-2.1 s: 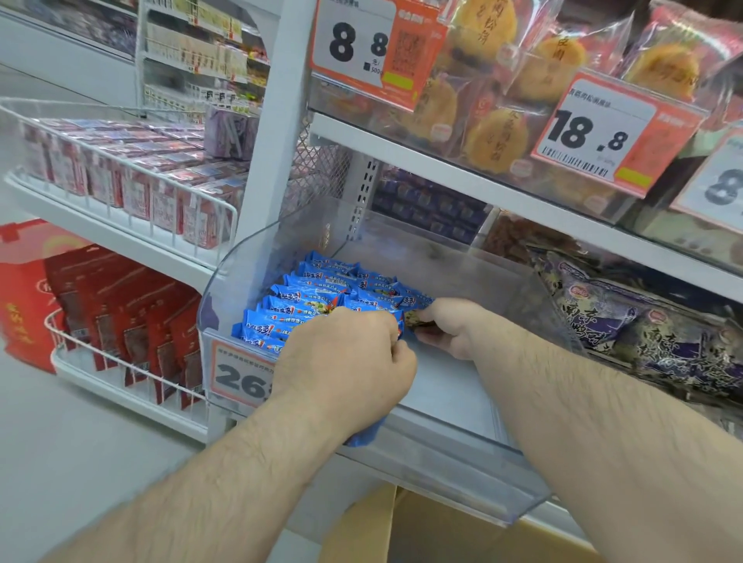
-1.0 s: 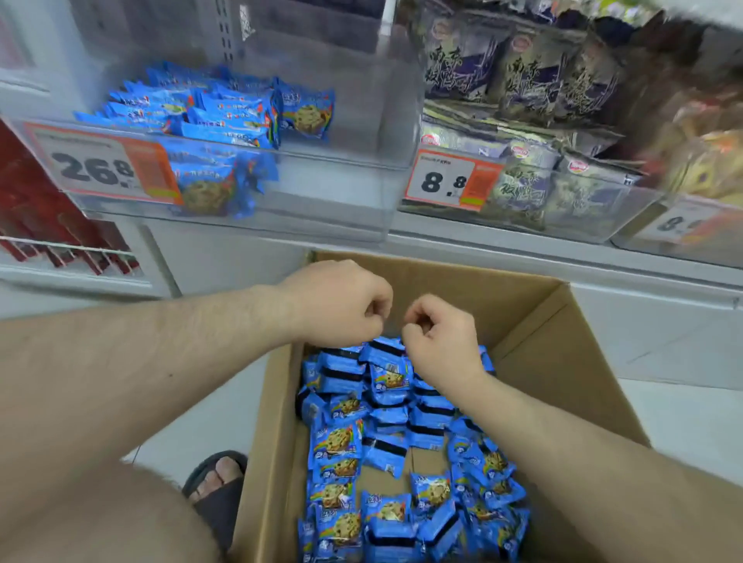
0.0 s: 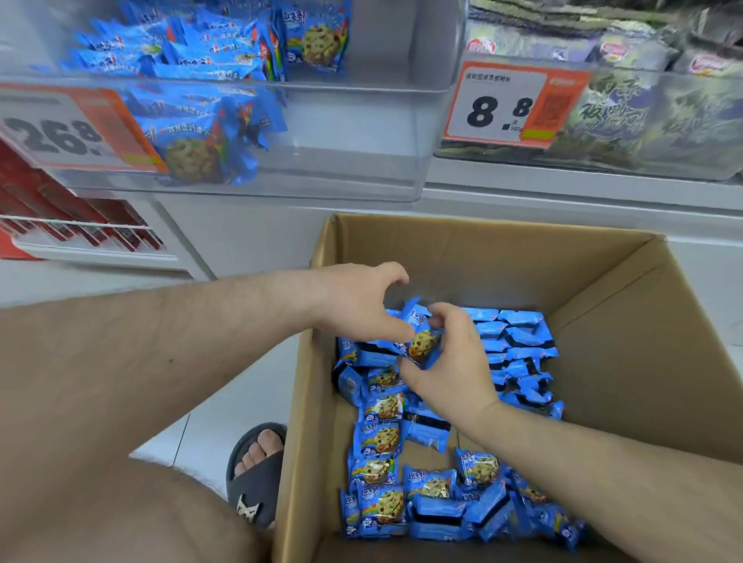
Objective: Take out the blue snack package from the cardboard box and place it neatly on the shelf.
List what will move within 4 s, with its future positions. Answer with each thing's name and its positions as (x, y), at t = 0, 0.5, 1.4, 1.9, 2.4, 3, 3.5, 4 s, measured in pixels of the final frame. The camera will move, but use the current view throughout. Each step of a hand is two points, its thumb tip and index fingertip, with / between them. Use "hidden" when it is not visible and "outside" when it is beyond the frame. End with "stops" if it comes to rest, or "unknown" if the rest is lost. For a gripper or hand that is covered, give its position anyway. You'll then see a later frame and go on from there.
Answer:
blue cookie packet: (420, 333) (345, 276) (370, 277) (415, 246) (303, 92) outside (302, 58) (302, 51)
blue cookie packet: (384, 381) (371, 379) (487, 332) (502, 277) (357, 28) outside (296, 26) (285, 23)
left hand: (408, 333)/(407, 282) (323, 296)/(342, 256) (349, 296)/(370, 250) (432, 330)/(430, 227) (356, 193)/(325, 15) (234, 88)/(222, 93) (234, 87)/(202, 107) (241, 82)/(206, 106)
right hand: (401, 355)/(424, 307) (362, 380)/(373, 361) (500, 336)/(522, 350) (446, 271)/(491, 263) (304, 196)/outside (319, 11)/outside (309, 59)/(335, 40) (300, 37)/(307, 25)

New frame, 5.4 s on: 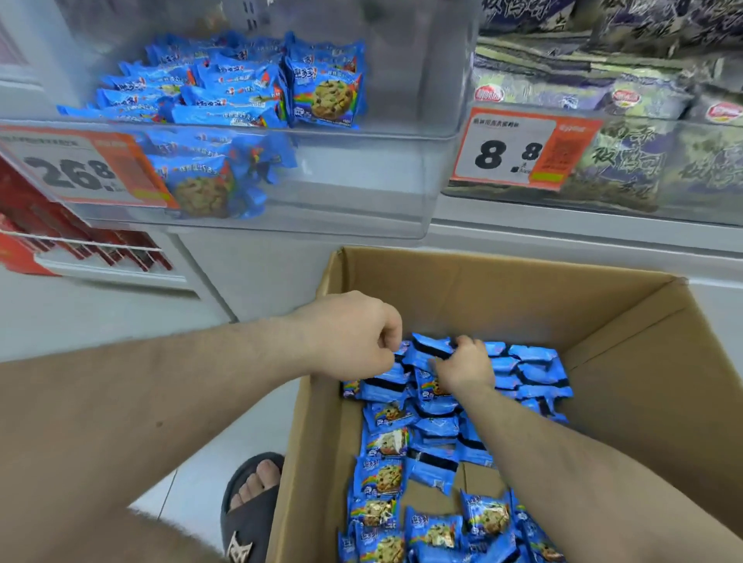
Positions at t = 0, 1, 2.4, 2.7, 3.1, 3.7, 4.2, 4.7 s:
blue cookie packet: (432, 381) (416, 333) hidden hidden hidden outside (247, 51) (242, 57)
blue cookie packet: hidden (436, 381) (429, 313) (374, 281) (290, 172) (308, 79) (323, 112) (313, 116)
left hand: (387, 349)/(397, 350) (402, 348)/(408, 311) (323, 320)/(396, 247) (355, 338)/(381, 221) (308, 245)/(311, 82) (183, 125)/(217, 117) (195, 137)/(217, 124) (192, 130)/(216, 121)
right hand: (432, 354)/(454, 343) (457, 384)/(450, 370) (417, 325)/(443, 271) (350, 311)/(388, 235) (275, 254)/(276, 118) (313, 105)/(326, 67) (305, 135)/(354, 91) (308, 129)/(354, 78)

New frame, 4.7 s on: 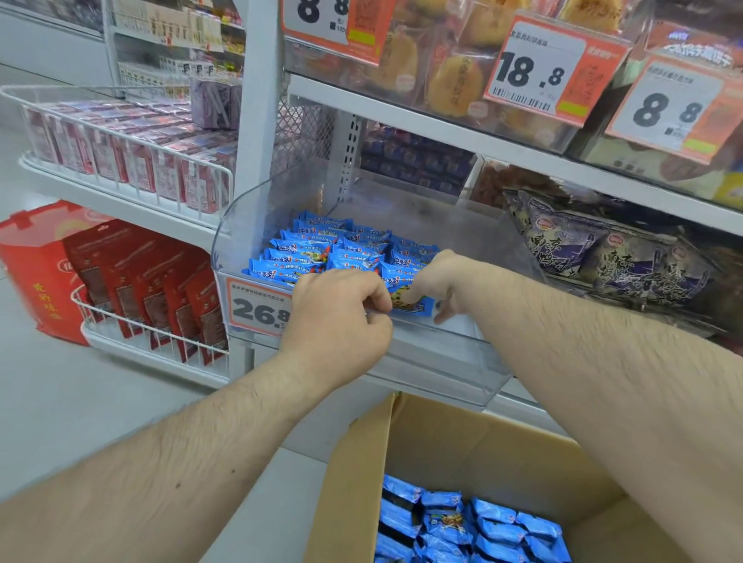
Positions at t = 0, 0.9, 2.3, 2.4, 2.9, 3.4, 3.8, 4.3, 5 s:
blue cookie packet: hidden hidden (455, 453) (463, 483) (445, 483) (440, 491) (449, 480) (481, 502) (519, 428)
blue cookie packet: hidden hidden hidden hidden hidden outside (550, 548) (556, 552) (503, 478)
left hand: (375, 316)/(389, 312) (455, 477)/(472, 482) (481, 562)/(482, 460) (475, 538)/(490, 467) (443, 507)/(482, 459) (435, 506)/(478, 420) (452, 507)/(463, 464) (514, 497)/(543, 497) (482, 522)/(497, 398)
right hand: (402, 302)/(434, 273) (476, 491)/(470, 495) (452, 492)/(451, 481) (467, 467)/(465, 480) outside/(447, 558) outside outside/(574, 545) (585, 523)/(585, 531) (526, 512)/(531, 411)

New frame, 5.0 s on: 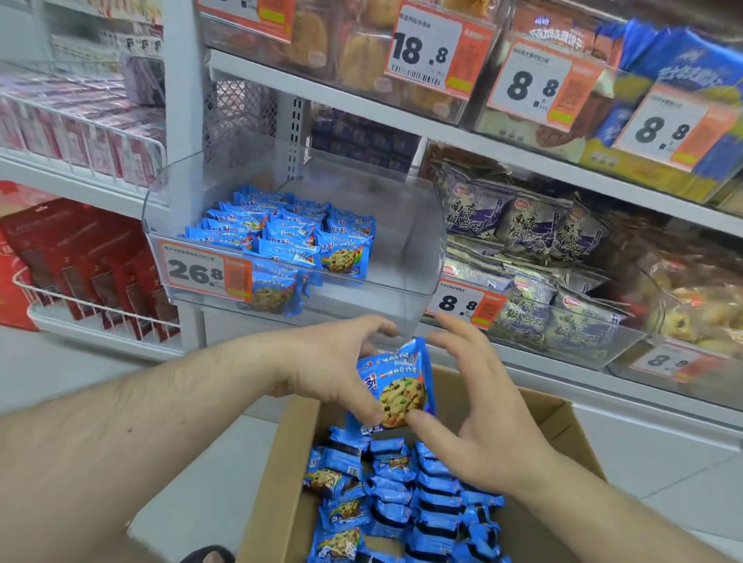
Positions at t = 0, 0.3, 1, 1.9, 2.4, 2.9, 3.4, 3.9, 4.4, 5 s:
blue cookie packet: (416, 354) (388, 343) (356, 230) (341, 244) (351, 256) hidden hidden hidden hidden hidden
blue cookie packet: (395, 389) (385, 377) (356, 256) (340, 272) stops
blue cookie packet: hidden hidden hidden hidden hidden (434, 524) (408, 509) (396, 442) (386, 446) (425, 399)
left hand: (379, 425)/(403, 335) (371, 394)/(397, 296) (292, 267)/(295, 235) (300, 269)/(310, 240) (384, 389)/(397, 391) (397, 474)/(410, 476) (392, 467)/(396, 451) (401, 454)/(407, 424) (380, 460)/(403, 425) (445, 440)/(454, 394)
right hand: (410, 411)/(417, 336) (370, 390)/(372, 301) (368, 256)/(374, 230) (332, 279)/(360, 241) (410, 335)/(410, 334) (450, 537)/(451, 508) (437, 525)/(435, 505) (448, 483)/(444, 460) (448, 520)/(441, 498) (456, 425)/(482, 408)

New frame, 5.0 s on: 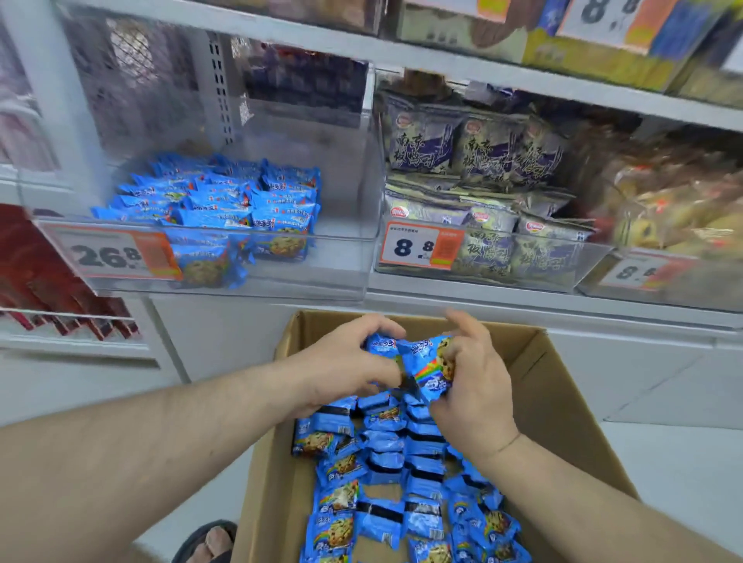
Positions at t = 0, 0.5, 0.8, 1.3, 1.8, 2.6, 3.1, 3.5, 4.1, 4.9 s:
blue cookie packet: (384, 351) (362, 315) (317, 274) (295, 232) (287, 255) stops
blue cookie packet: (428, 367) (369, 290) (305, 239) (287, 209) (273, 229) hidden hidden hidden hidden hidden
blue cookie packet: (380, 520) (380, 520) (380, 520) (380, 520) (380, 520) (380, 520) (380, 520) (371, 522) (345, 399) (340, 377)
blue cookie packet: hidden hidden hidden hidden hidden hidden (331, 522) (331, 522) (331, 522) (361, 445)
left hand: (402, 389)/(411, 341) (362, 343)/(377, 274) (319, 299)/(314, 198) (197, 247)/(205, 197) (197, 249)/(205, 201) (298, 294)/(307, 264) (342, 429)/(361, 415) (359, 429)/(370, 415) (345, 412)/(354, 382) (327, 381)/(361, 363)
right hand: (422, 371)/(444, 349) (382, 334)/(384, 249) (300, 299)/(293, 181) (291, 245)/(286, 198) (272, 268)/(273, 216) (328, 254)/(326, 254) (386, 505)/(384, 488) (384, 519)/(387, 507) (367, 461)/(367, 444) (355, 474)/(370, 432)

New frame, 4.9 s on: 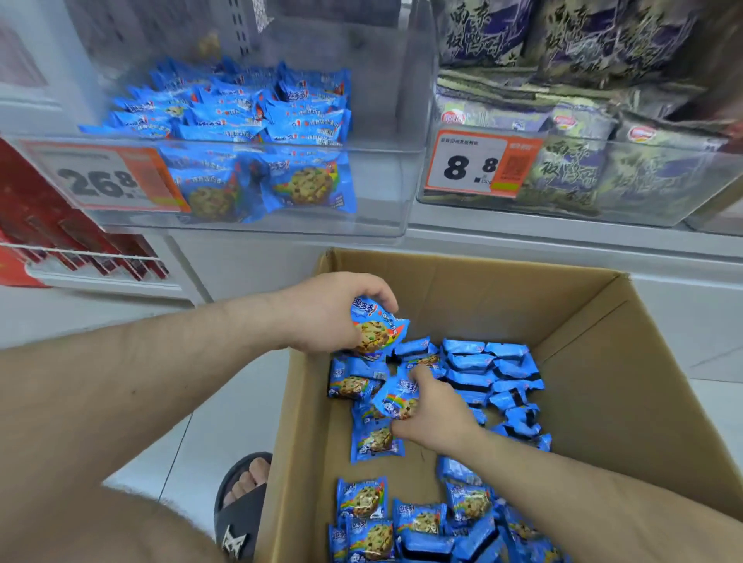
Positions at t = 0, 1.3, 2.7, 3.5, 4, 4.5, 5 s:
blue cookie packet: (375, 329) (81, 59) (182, 21) outside (312, 44) (344, 84) (345, 90)
blue cookie packet: (398, 397) (271, 176) (267, 188) stops
left hand: (360, 331)/(399, 313) (146, 111)/(104, 29) (235, 75)/(203, 10) (225, 24)/(181, 9) (219, 102)/(223, 36) (229, 99)/(219, 43) (233, 103)/(224, 50)
right hand: (391, 425)/(407, 382) (299, 155)/(302, 155) (305, 17)/(277, 5) (178, 30)/(224, 35) (349, 31)/(351, 25) (371, 83)/(371, 79) (374, 74)/(376, 80)

